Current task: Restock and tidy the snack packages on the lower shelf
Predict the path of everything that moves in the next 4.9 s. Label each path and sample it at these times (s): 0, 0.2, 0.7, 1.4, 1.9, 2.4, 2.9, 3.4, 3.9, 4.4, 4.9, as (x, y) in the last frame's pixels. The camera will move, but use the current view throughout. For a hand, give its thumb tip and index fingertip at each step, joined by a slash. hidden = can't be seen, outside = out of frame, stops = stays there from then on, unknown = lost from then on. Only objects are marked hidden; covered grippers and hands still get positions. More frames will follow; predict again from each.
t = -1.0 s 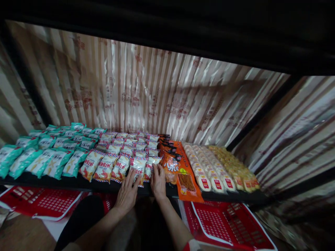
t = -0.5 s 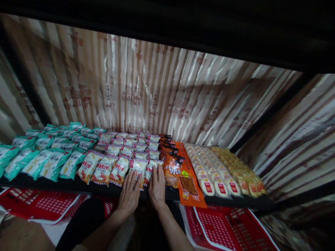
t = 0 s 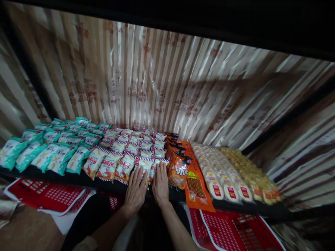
left hand: (144, 185)/(148, 173) (145, 185)/(148, 173) (143, 185)/(147, 174) (130, 182)/(128, 169) (131, 185)/(127, 172) (128, 184)/(124, 172) (127, 184)/(126, 170) (127, 185)/(126, 170) (126, 184)/(125, 170) (126, 185)/(126, 170) (122, 183)/(121, 168)
right hand: (157, 176)/(158, 165) (156, 176)/(158, 165) (149, 178)/(149, 167) (146, 178)/(146, 167) (144, 178)/(145, 166) (144, 178)/(145, 166) (143, 177)/(145, 166) (140, 178)/(144, 167) (139, 178)/(144, 166) (140, 176)/(147, 166) (140, 175)/(147, 165)

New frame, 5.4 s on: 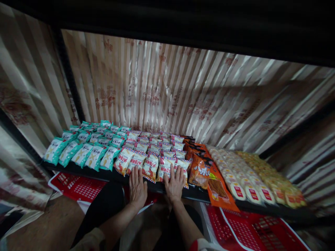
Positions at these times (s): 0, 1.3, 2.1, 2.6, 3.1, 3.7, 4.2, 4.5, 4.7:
left hand: (143, 182)/(141, 169) (138, 175)/(136, 163) (133, 174)/(129, 162) (126, 173)/(128, 160) (120, 167)/(126, 156) (124, 166)/(127, 155) (124, 168)/(128, 159) stops

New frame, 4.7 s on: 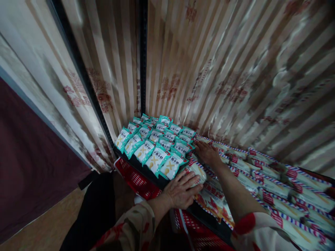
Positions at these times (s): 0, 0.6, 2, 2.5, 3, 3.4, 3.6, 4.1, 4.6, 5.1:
left hand: (195, 197)/(203, 186) (195, 197)/(202, 186) (195, 199)/(204, 186) (202, 197)/(208, 185) (202, 198)/(210, 186) (201, 200)/(212, 190) (200, 199)/(211, 190) (200, 200)/(211, 192) stops

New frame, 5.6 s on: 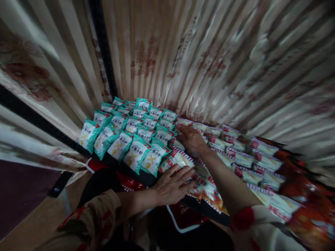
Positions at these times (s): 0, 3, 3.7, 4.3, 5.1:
right hand: (180, 133)/(179, 127) (191, 123)/(189, 122) (183, 129)/(182, 127) stops

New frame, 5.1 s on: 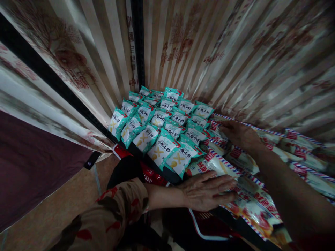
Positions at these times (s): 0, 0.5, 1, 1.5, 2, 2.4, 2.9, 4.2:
left hand: (218, 201)/(232, 195) (218, 201)/(233, 196) (222, 207)/(237, 204) (222, 206)/(235, 198) (222, 206)/(238, 197) (223, 205)/(237, 198) (222, 204)/(238, 198) (217, 205)/(229, 196)
right hand: (221, 128)/(220, 126) (215, 141)/(211, 141) (220, 145)/(214, 143) (221, 144)/(218, 144) (224, 146)/(217, 144) (224, 146)/(218, 143) (226, 141)/(219, 139) (234, 165)/(224, 163)

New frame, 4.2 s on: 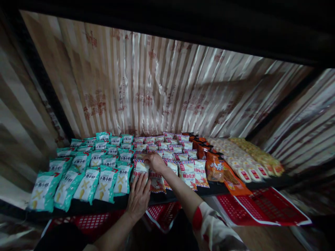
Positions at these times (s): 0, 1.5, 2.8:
left hand: (150, 191)/(151, 180) (145, 197)/(146, 182) (114, 177)/(115, 163)
right hand: (146, 161)/(143, 163) (159, 188)/(157, 179) (122, 151)/(118, 147)

